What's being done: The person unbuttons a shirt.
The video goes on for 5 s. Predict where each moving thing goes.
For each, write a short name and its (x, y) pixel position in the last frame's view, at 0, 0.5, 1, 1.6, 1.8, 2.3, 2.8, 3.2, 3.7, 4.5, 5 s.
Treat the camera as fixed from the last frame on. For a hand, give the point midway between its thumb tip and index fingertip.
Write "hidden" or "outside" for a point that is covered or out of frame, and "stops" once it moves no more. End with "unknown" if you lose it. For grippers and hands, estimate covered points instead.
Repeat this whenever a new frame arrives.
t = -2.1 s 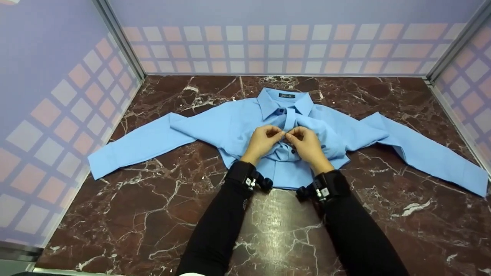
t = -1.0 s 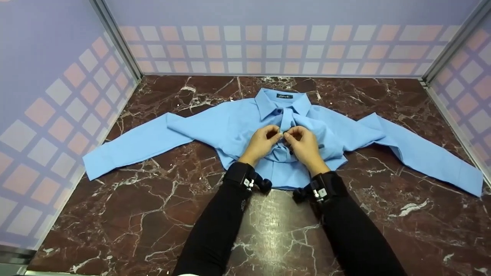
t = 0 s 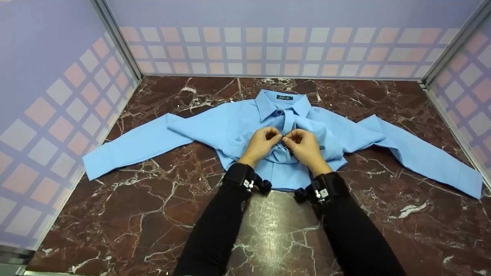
left hand: (279, 133) (280, 134) (280, 133) (281, 135) (281, 135) (280, 134) (280, 132) (280, 134) (280, 130) (281, 127) (255, 111)
right hand: (281, 136) (283, 135) (283, 136) (284, 135) (284, 135) (283, 137) (284, 136) (283, 136) (283, 134) (289, 128) (318, 111)

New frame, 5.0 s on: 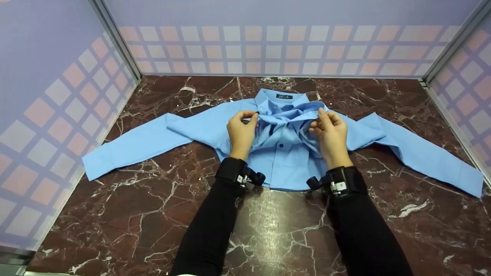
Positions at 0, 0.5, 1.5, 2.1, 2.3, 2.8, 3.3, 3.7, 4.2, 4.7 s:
light blue button-up shirt: (282, 140) (293, 144) (283, 147) stops
left hand: (255, 110) (286, 126) (278, 133) stops
right hand: (318, 110) (315, 107) (283, 134) stops

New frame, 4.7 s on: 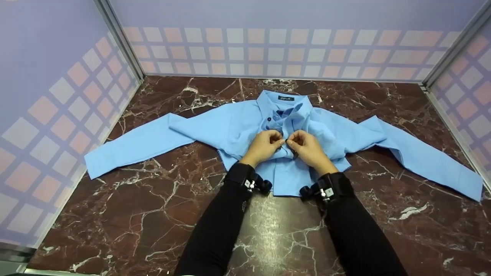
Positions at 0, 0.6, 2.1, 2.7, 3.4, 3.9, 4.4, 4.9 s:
left hand: (281, 138) (282, 136) (283, 136) (283, 135) (258, 115) (287, 120) (281, 136) (281, 132)
right hand: (285, 138) (285, 138) (286, 138) (285, 136) (307, 120) (310, 117) (307, 119) (297, 122)

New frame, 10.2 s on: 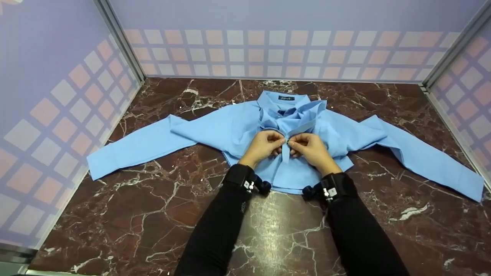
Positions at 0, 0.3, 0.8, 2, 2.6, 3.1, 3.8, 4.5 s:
left hand: (284, 138) (283, 138) (284, 140) (279, 138) (265, 145) (226, 148) (209, 184) (235, 130)
right hand: (286, 140) (286, 140) (285, 140) (292, 142) (295, 153) (344, 158) (355, 188) (319, 125)

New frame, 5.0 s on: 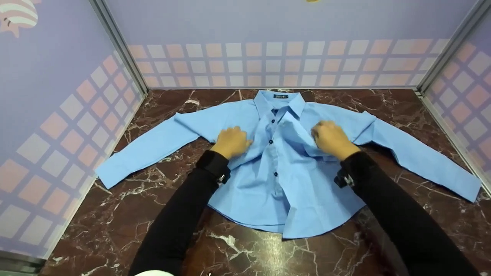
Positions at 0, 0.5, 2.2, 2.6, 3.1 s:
left hand: (244, 137) (249, 127) (234, 145) (247, 141) (194, 134)
right hand: (310, 131) (304, 127) (312, 136) (302, 137) (354, 132)

